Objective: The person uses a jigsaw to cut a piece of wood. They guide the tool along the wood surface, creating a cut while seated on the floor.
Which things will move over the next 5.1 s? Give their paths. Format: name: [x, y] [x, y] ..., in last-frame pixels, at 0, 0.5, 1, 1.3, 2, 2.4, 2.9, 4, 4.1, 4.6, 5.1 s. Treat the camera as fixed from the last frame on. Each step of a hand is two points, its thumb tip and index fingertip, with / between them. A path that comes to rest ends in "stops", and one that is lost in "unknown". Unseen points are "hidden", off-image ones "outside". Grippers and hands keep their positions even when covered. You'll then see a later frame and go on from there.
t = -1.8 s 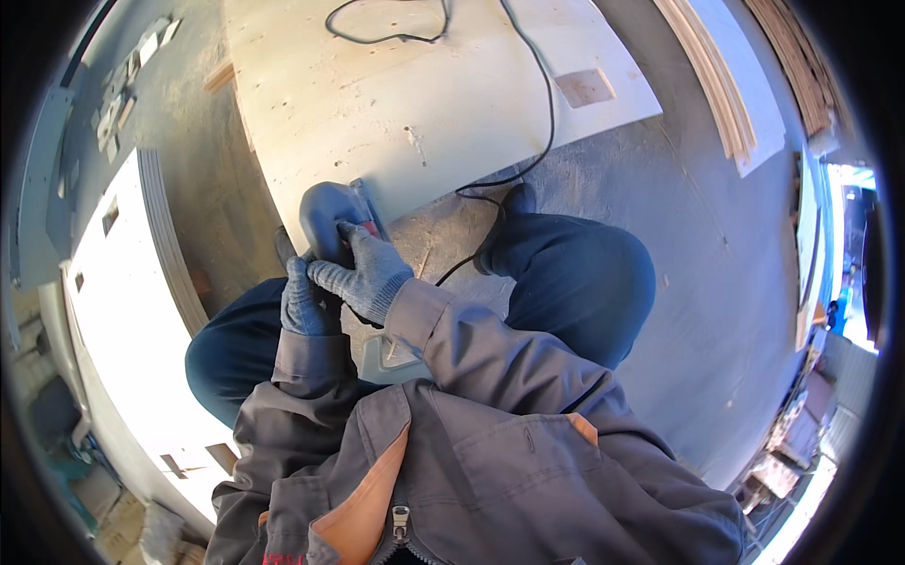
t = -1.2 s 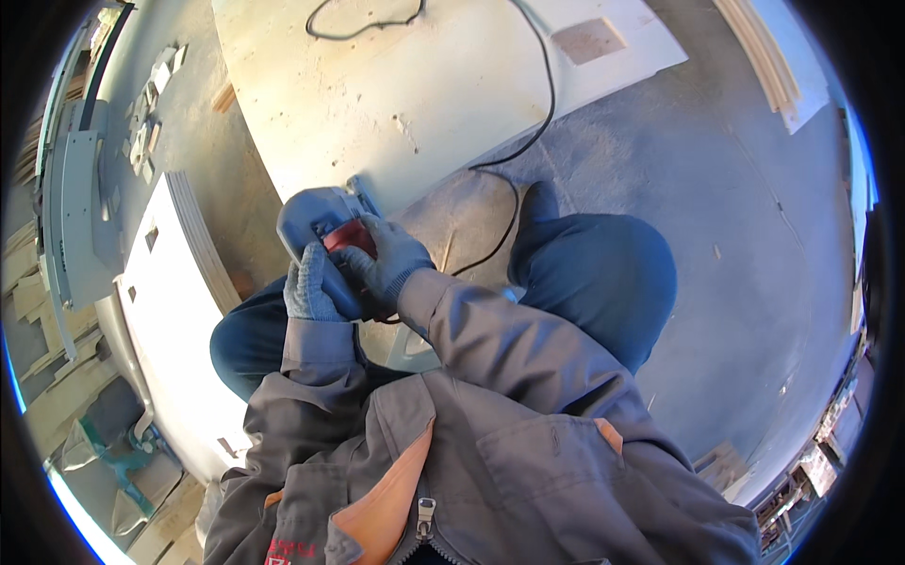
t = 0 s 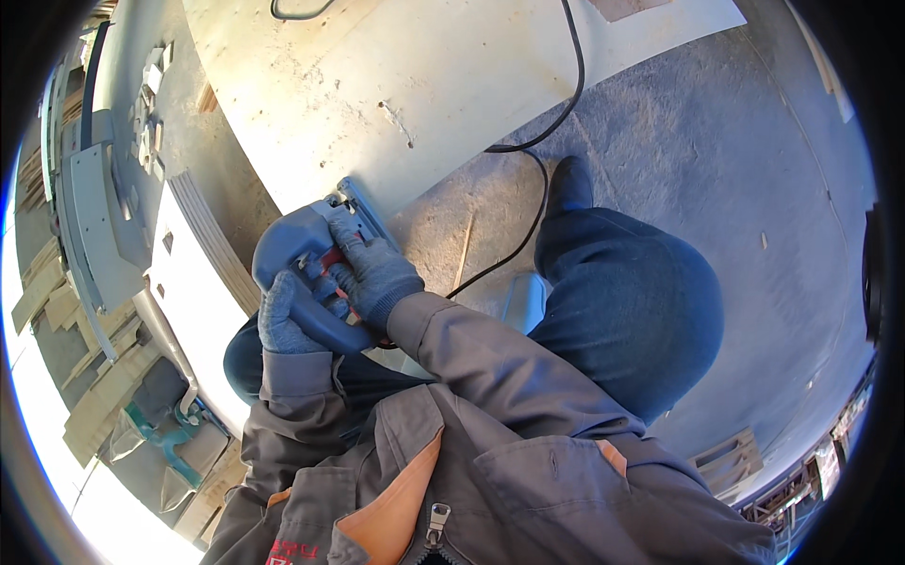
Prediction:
grey and red corded jigsaw: [322, 266] [322, 265] [322, 263] [325, 265] [326, 264] [322, 260] [318, 254] [305, 241] [304, 240] [289, 220] [296, 231]
left hand: [279, 278]/[300, 254] [267, 275]/[303, 254] [254, 280]/[300, 255] [257, 282]/[304, 253] [272, 287]/[309, 259] [265, 280]/[302, 252] [259, 269]/[297, 237] [244, 250]/[289, 220] [243, 248]/[288, 219] [236, 233]/[287, 202] [236, 249]/[280, 216]
right hand: [340, 272]/[339, 221] [339, 271]/[337, 223] [343, 276]/[340, 225] [348, 279]/[344, 225] [356, 281]/[352, 222] [354, 277]/[348, 219] [350, 274]/[344, 219] [337, 261]/[335, 206] [334, 259]/[334, 204] unknown

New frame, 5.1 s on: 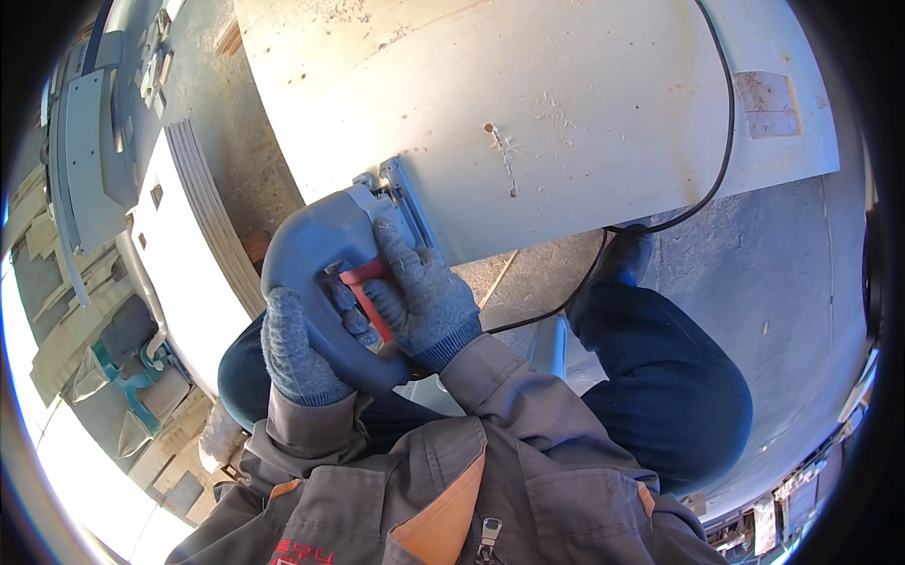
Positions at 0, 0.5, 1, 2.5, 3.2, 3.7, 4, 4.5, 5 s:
grey and red corded jigsaw: [346, 271] [344, 264] [340, 261] [362, 265] [371, 258] [356, 239] [352, 238] [378, 298] [296, 354]
left hand: [269, 307]/[325, 248] [264, 284]/[327, 229] [268, 273]/[317, 226] [338, 260]/[349, 227] [378, 294]/[348, 233] [410, 310]/[392, 263] [397, 314]/[385, 268] [253, 298]/[251, 277] [239, 296]/[237, 274]
right hand: [375, 292]/[388, 221] [369, 285]/[384, 215] [369, 280]/[384, 206] [443, 275]/[471, 233] [427, 321]/[460, 268] [367, 275]/[395, 213] [345, 251]/[376, 213] [372, 313]/[389, 277] [270, 375]/[277, 331]

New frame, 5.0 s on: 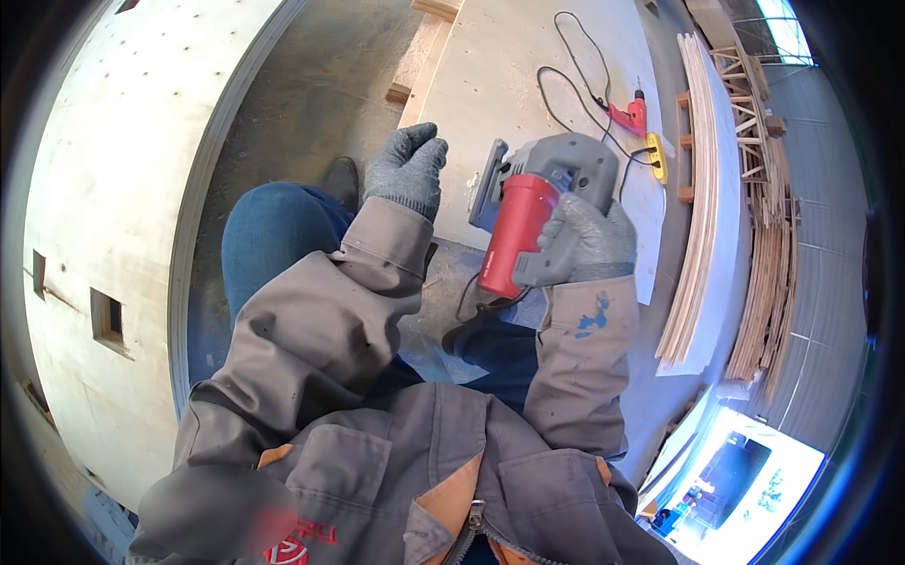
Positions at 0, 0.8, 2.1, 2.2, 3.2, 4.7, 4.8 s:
grey and red corded jigsaw: [543, 206] [635, 281] [584, 210] [585, 210] [590, 210] [570, 205] [567, 203]
left hand: [443, 143]/[433, 130] [450, 155]/[446, 147] [504, 198]/[498, 184] [505, 198]/[498, 184] unknown
right hand: [565, 202]/[570, 193] [659, 307]/[667, 277] [624, 237]/[619, 207] [624, 236]/[619, 206] [625, 240]/[621, 210] [600, 223]/[594, 197] [597, 225]/[593, 199]

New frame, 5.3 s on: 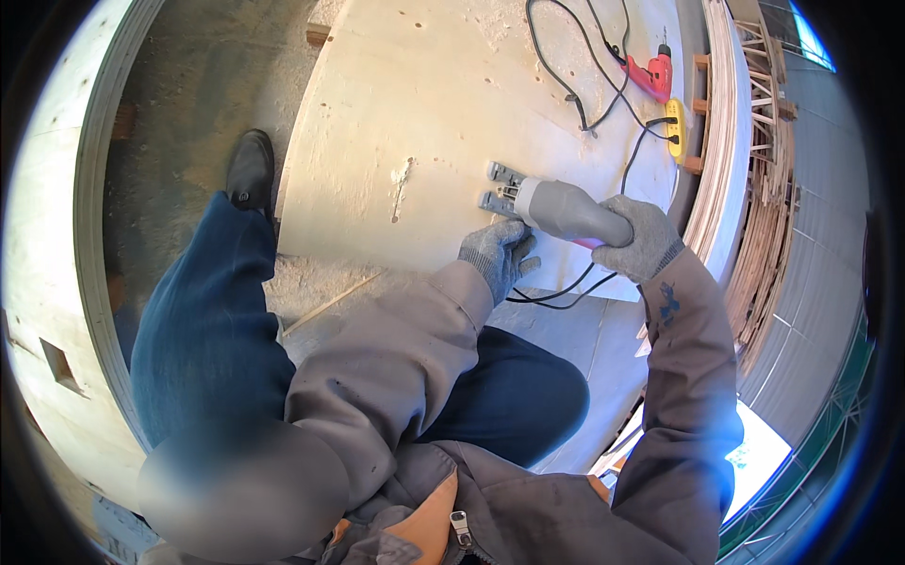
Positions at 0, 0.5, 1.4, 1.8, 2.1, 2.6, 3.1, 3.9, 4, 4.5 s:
grey and red corded jigsaw: [560, 210] [559, 208] [559, 207] [562, 207] [560, 203] [559, 203] [554, 201] [547, 196] [545, 195] [540, 191]
left hand: [516, 224]/[526, 221] [516, 225]/[528, 219] [519, 218]/[526, 209] [520, 217]/[530, 209] [518, 215]/[530, 208] [516, 218]/[528, 208] [510, 214]/[522, 208] [502, 211]/[517, 207] [500, 211]/[516, 207] [494, 209]/[511, 203]
right hand: [601, 257]/[599, 217] [603, 252]/[599, 219] [593, 235]/[597, 212] [595, 234]/[600, 210] [597, 234]/[600, 209] [593, 233]/[598, 209] [587, 230]/[596, 207] [584, 226]/[591, 204] stops

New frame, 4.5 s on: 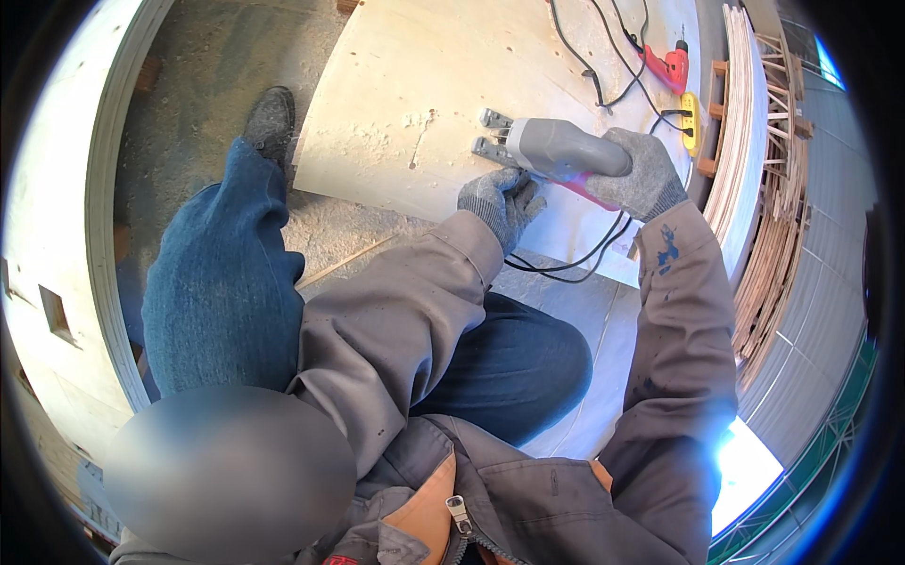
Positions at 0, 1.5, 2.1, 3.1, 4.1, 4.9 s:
grey and red corded jigsaw: [554, 151] [534, 138] [524, 132] [511, 125] [503, 119] [502, 113]
left hand: [508, 172]/[525, 169] [492, 164]/[510, 163] [486, 161]/[505, 159] [475, 158]/[496, 155] [467, 149]/[487, 148] [489, 155]/[492, 149]
right hand: [592, 182]/[600, 162] [566, 172]/[583, 149] [560, 167]/[575, 141] [548, 156]/[563, 131] [539, 148]/[551, 122] [541, 132]/[542, 106]

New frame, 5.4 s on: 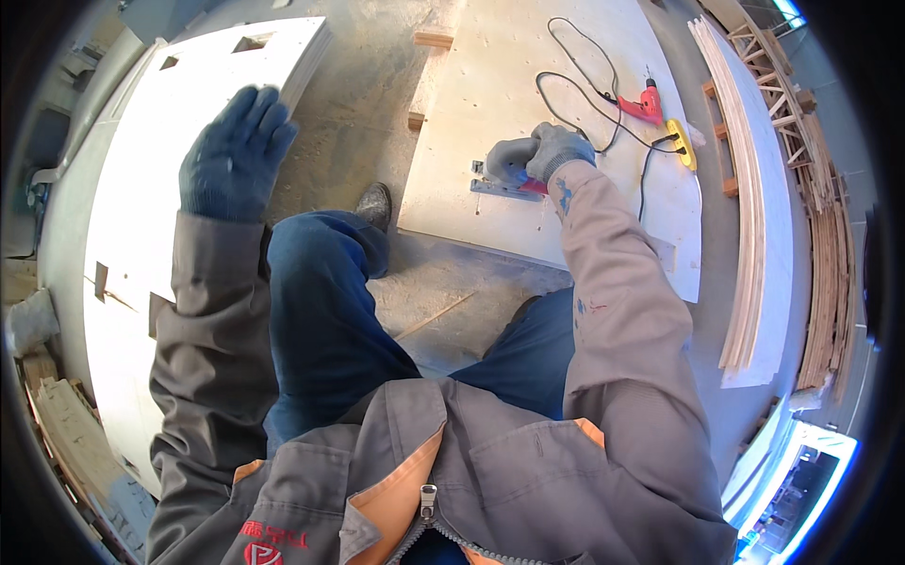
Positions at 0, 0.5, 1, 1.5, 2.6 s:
grey and red corded jigsaw: [515, 168] [540, 171] stops
left hand: [226, 113]/[261, 90] [152, 236]/[171, 213] [190, 221]/[215, 193] [212, 248]/[228, 225] [354, 282]/[385, 273]
right hand: [538, 170]/[541, 138] [575, 216]/[600, 194] [575, 241]/[588, 223] [561, 248]/[571, 226] [548, 274]/[553, 252]

